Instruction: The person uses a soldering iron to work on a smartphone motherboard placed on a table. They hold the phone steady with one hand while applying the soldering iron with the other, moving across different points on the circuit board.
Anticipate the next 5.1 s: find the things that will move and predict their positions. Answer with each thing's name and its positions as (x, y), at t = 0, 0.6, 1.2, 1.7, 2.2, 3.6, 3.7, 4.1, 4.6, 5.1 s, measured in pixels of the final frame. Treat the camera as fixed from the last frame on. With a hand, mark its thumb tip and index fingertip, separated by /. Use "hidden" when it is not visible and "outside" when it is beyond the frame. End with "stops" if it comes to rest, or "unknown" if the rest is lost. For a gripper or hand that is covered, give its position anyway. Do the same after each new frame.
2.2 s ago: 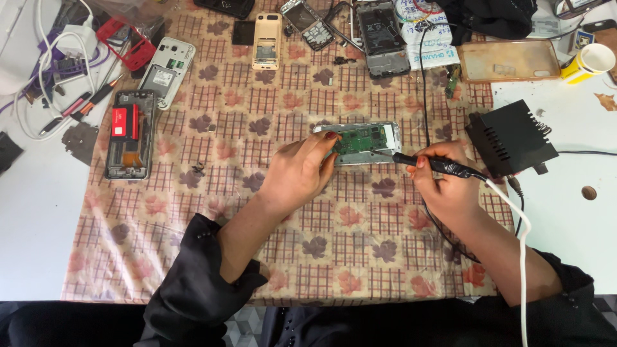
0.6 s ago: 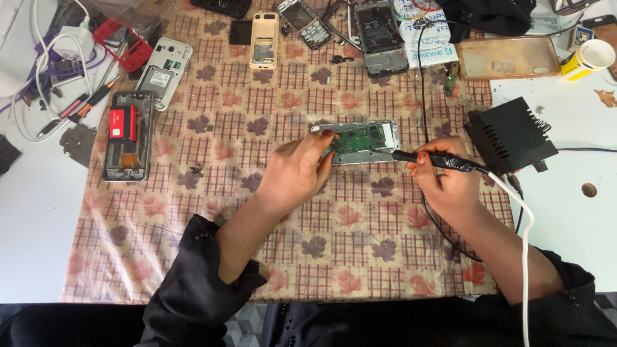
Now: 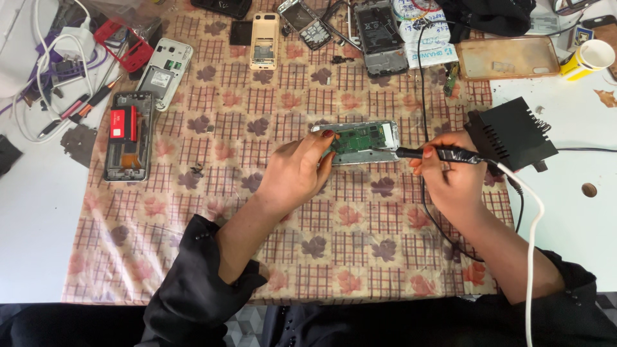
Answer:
black soldering iron with white cord: (443, 154) (444, 147) (427, 164) (422, 166) (417, 170) (426, 163) (427, 164) (427, 163) (425, 167) (421, 171)
left hand: (329, 153)/(327, 134) (330, 154)/(330, 135) (327, 148)/(313, 125) stops
right hand: (426, 151)/(433, 148) (426, 145)/(427, 133) (405, 165)/(407, 154) (406, 166)/(405, 158) (399, 172)/(402, 163) (409, 164)/(408, 161) (410, 165)/(409, 160) (411, 164)/(410, 158) (406, 167)/(406, 161) (402, 173)/(406, 165)

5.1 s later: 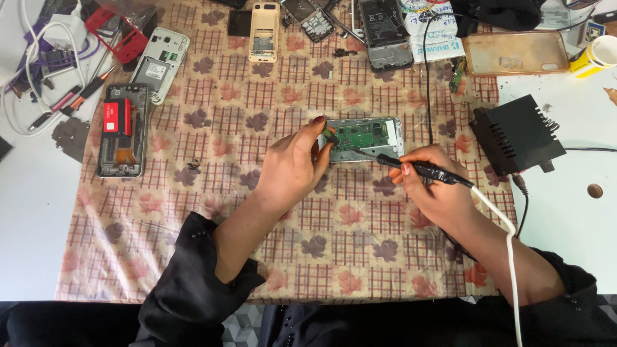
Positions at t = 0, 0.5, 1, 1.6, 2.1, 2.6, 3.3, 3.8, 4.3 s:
black soldering iron with white cord: (423, 169) (433, 155) (421, 171) (432, 154) (438, 150) (432, 162) (436, 148) stops
right hand: (404, 170)/(408, 162) (415, 156)/(413, 150) (402, 172)/(406, 162) (412, 153)/(412, 150) (421, 147)/(420, 146) (411, 162)/(412, 158) (419, 147)/(417, 148) (425, 146)/(424, 145) (423, 150)/(422, 148)

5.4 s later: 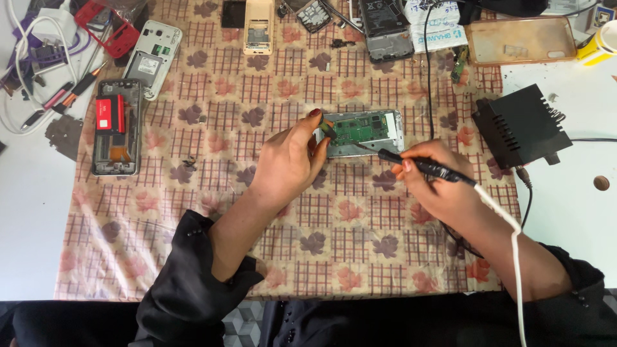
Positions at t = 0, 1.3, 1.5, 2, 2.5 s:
black soldering iron with white cord: (425, 166) (434, 149) (433, 151) stops
left hand: (325, 138)/(313, 114) (325, 139)/(313, 114) (329, 142)/(315, 119) (328, 143)/(316, 127) (329, 139)/(314, 122)
right hand: (404, 164)/(409, 158) (414, 149)/(415, 146) (411, 151)/(414, 148) stops

